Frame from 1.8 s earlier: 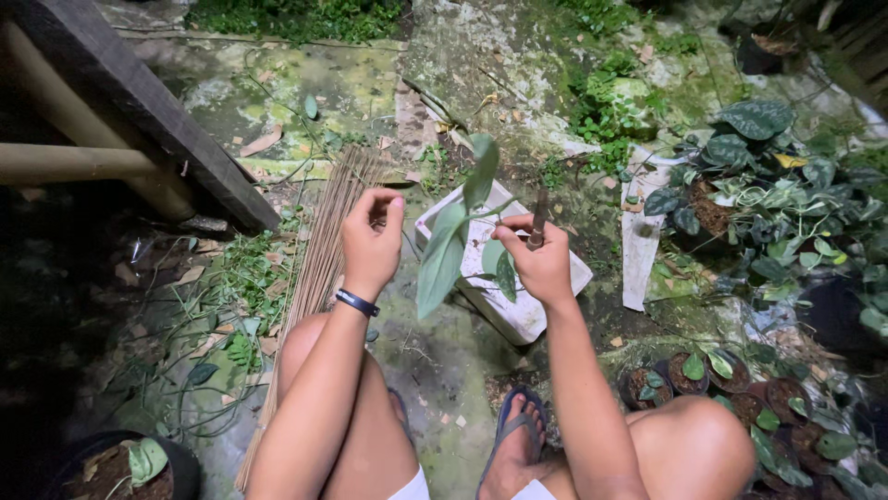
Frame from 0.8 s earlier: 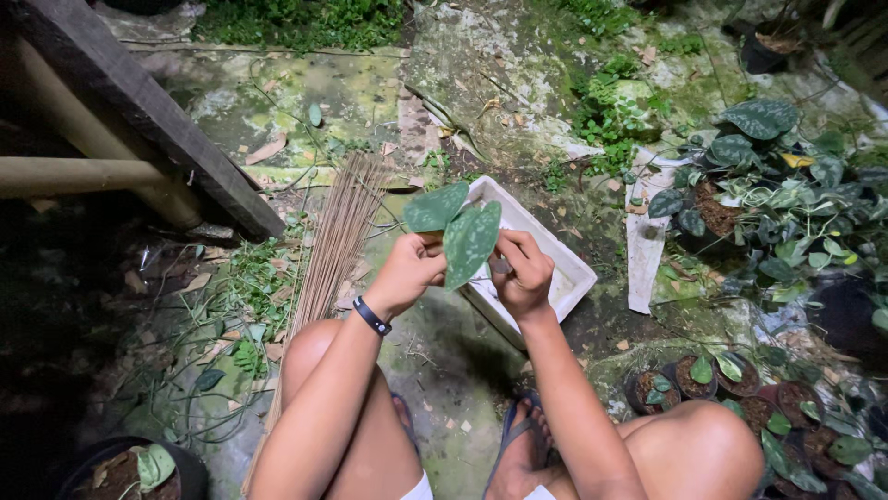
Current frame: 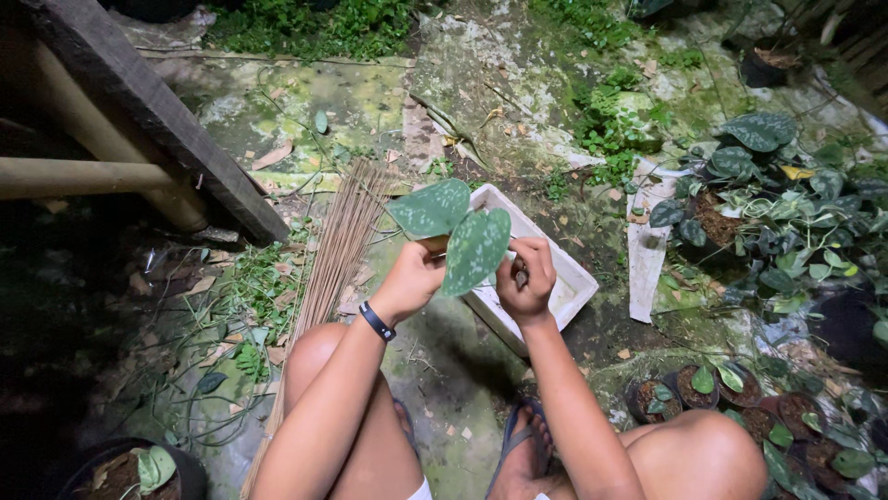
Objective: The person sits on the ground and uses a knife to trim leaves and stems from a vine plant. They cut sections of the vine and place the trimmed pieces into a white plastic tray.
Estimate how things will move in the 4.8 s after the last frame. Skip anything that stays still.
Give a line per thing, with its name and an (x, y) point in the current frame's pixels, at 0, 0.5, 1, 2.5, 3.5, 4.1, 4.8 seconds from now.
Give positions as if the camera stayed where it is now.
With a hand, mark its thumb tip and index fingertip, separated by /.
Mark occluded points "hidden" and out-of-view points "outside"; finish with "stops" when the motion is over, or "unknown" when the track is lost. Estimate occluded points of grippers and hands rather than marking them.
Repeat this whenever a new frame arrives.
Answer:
knife with wooden handle: (515, 264) (488, 256) (483, 253) (475, 259) (480, 264) (487, 262) (487, 274)
vine with large silver-speckled leaves: (461, 236) (446, 231) (459, 229) (460, 246) (466, 252) (472, 250) (444, 226)
left hand: (463, 264)/(469, 242) (439, 238)/(447, 237) (448, 248)/(455, 240) (459, 260)/(463, 259) (465, 263)/(474, 263) (470, 268)/(471, 267) (454, 241)/(455, 244)
right hand: (501, 253)/(509, 240) (487, 264)/(492, 256) (485, 260)/(487, 261) (479, 264)/(486, 272) (485, 269)/(494, 270) (492, 268)/(500, 270) (493, 276)/(495, 277)

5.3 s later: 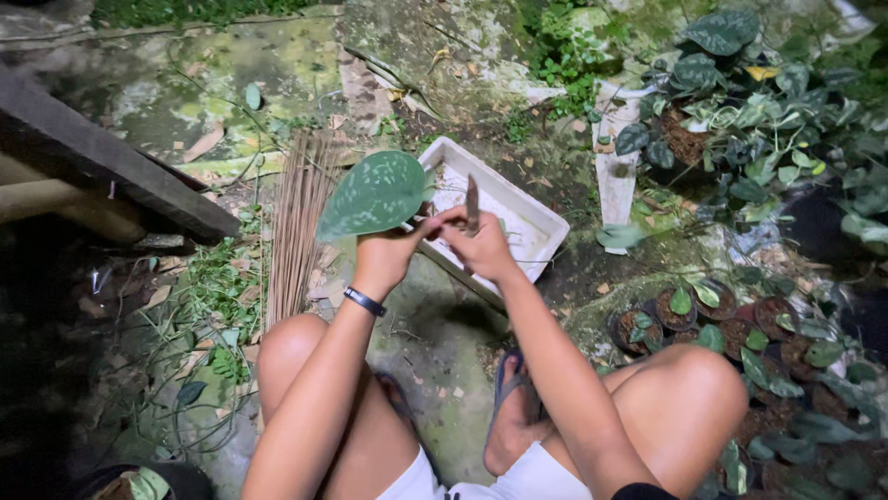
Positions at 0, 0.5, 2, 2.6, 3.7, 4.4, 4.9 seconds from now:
knife with wooden handle: (472, 211) (584, 213) (561, 210) (513, 185) (428, 238) (472, 206) (490, 202)
vine with large silver-speckled leaves: (413, 215) (536, 223) (481, 262) (399, 197) (420, 218) (413, 215) (435, 209)
dark green speckled leaf cutting: (375, 194) (530, 153) (518, 164) (433, 206) stops
left hand: (436, 221)/(423, 205) (513, 264)/(516, 250) (432, 252)/(435, 245) (350, 243)/(352, 231) (400, 231)/(415, 230) (399, 220)/(396, 217) (429, 238)/(432, 236)
right hand: (444, 227)/(439, 220) (556, 206)/(553, 208) (537, 210)/(534, 213) (495, 182)/(484, 194) (410, 261)/(403, 274) (435, 225)/(433, 211) (454, 216)/(449, 215)

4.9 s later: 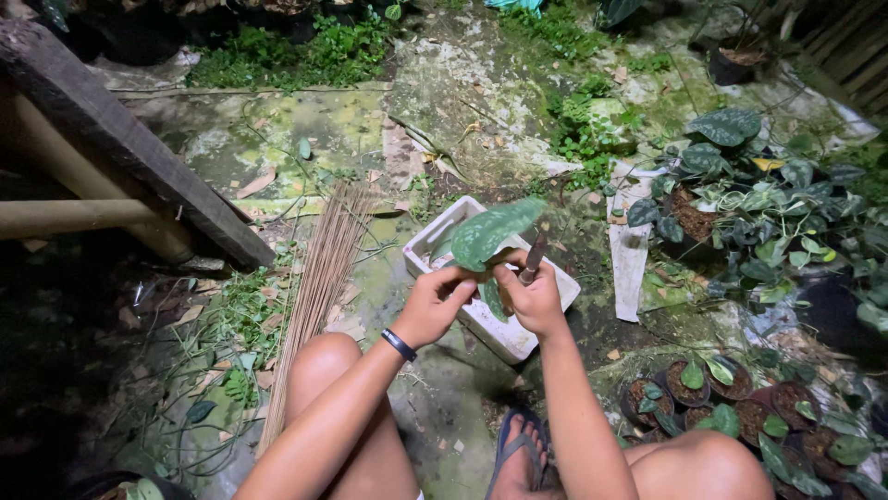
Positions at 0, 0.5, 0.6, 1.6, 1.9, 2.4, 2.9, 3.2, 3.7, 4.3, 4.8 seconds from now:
knife with wooden handle: (533, 261) (486, 278) (482, 277) (475, 276) (477, 276) (517, 280) (517, 293) (515, 295) (512, 296) (543, 289) (533, 280)
vine with large silver-speckled leaves: (481, 261) (470, 261) (472, 260) (488, 268) (490, 270) (521, 275) (516, 289) (514, 291) (509, 292) (506, 287) (499, 257)
left hand: (473, 286)/(475, 285) (461, 276)/(471, 280) (462, 275)/(471, 278) (464, 275)/(469, 279) (468, 276)/(474, 278) (510, 277)/(508, 282) (513, 288)/(507, 293) (510, 288)/(504, 294) (508, 288)/(501, 294) (509, 281)/(508, 285) (499, 249)/(501, 249)
right hand: (498, 270)/(493, 268) (500, 283)/(490, 275) (489, 284)/(488, 282) (474, 283)/(484, 281) (477, 283)/(484, 276) (517, 283)/(517, 292) (522, 296)/(520, 309) (519, 295)/(517, 309) (517, 295)/(515, 308) (538, 287)/(527, 301) (504, 293)/(505, 288)

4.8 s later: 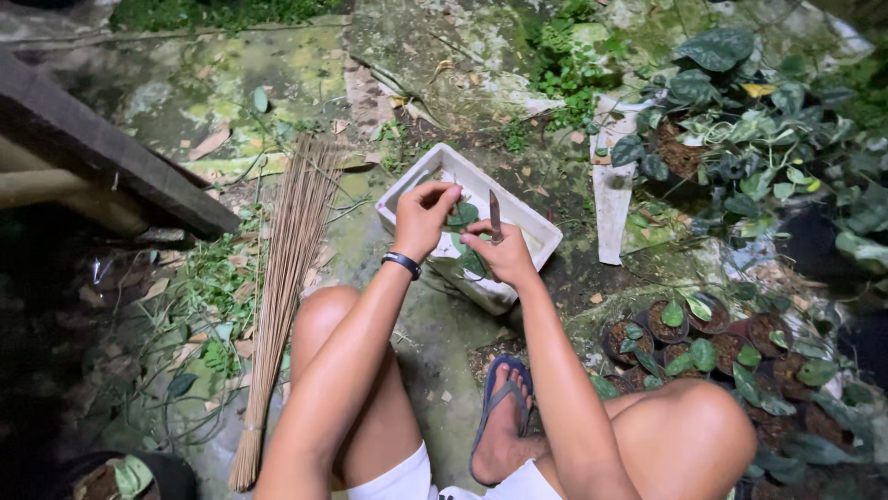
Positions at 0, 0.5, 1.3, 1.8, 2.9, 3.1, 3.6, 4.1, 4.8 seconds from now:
knife with wooden handle: (495, 222) (550, 208) (568, 225) (604, 212) (536, 208) (544, 211) (533, 213) (541, 218) (480, 240)
long vine with round leaf and small pale leaf: hidden (472, 228) (397, 203) (406, 208) (455, 224) (452, 220) (451, 224) (479, 214) (441, 266)
left hand: (457, 193)/(459, 193) (446, 253)/(449, 269) (400, 194)/(398, 177) (393, 195)/(396, 187) (447, 229)/(439, 223) (414, 206)/(419, 210) (380, 192)/(364, 166) (419, 234)/(412, 243) (451, 241)/(450, 238)
right hand: (467, 238)/(468, 234) (525, 187)/(517, 182) (575, 193)/(556, 184) (596, 195)/(583, 192) (507, 213)/(506, 207) (512, 213)/(512, 206) (508, 224)/(508, 220) (523, 213)/(522, 209) (477, 240)/(469, 223)

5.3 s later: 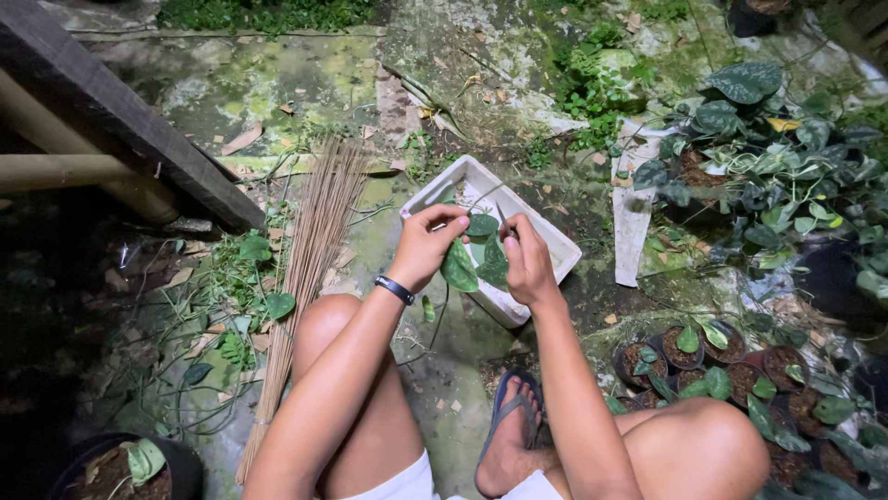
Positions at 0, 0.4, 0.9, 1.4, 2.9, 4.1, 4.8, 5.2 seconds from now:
knife with wooden handle: (505, 228) (489, 235) (483, 234) (483, 235) (326, 289) (495, 232) (517, 228) (500, 214)
long vine with round leaf and small pale leaf: (461, 250) (469, 253) (470, 258) (469, 259) (236, 338) (505, 234) (459, 215) (444, 222)
left hand: (464, 222)/(467, 217) (473, 229)/(479, 226) (474, 239)/(481, 237) (473, 240)/(478, 238) (231, 300)/(241, 297) (464, 215)/(470, 216) (469, 222)/(476, 215) (457, 220)/(462, 214)
right hand: (506, 237)/(505, 232) (496, 237)/(499, 237) (488, 243)/(491, 245) (487, 244)/(492, 246) (314, 292)/(327, 291) (499, 226)/(490, 221) (501, 218)/(491, 221) (503, 222)/(502, 236)

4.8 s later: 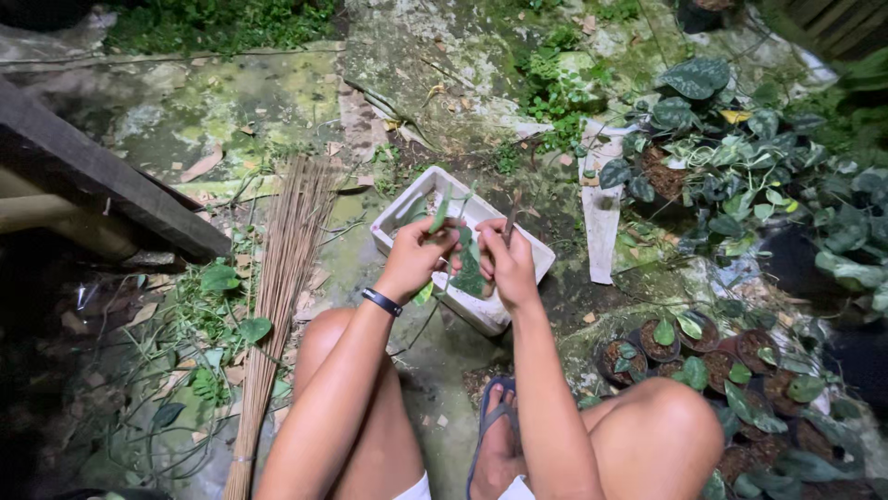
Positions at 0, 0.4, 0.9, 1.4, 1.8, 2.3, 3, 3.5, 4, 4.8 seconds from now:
knife with wooden handle: (505, 239) (487, 226) (504, 208) (512, 206) (491, 222) (490, 229) (462, 239) (461, 240) (462, 239) (499, 235)
long vine with round leaf and small pale leaf: (447, 229) (432, 237) (441, 234) (450, 227) (442, 229) (423, 229) (437, 232) (440, 232) (445, 232) (478, 241)
left hand: (457, 236)/(464, 228) (445, 234)/(449, 228) (453, 243)/(467, 248) (451, 251)/(426, 218) (461, 252)/(457, 243) (442, 235)/(454, 232) (443, 240)/(452, 250) (450, 242)/(458, 249) (452, 242)/(461, 247) (484, 237)/(490, 245)
right hand: (488, 230)/(479, 233) (491, 234)/(491, 248) (486, 231)/(478, 217) (488, 219)/(492, 224) (467, 226)/(476, 229) (493, 235)/(491, 229) (473, 250)/(483, 243) (470, 252)/(483, 242) (470, 252)/(485, 245) (504, 242)/(512, 241)

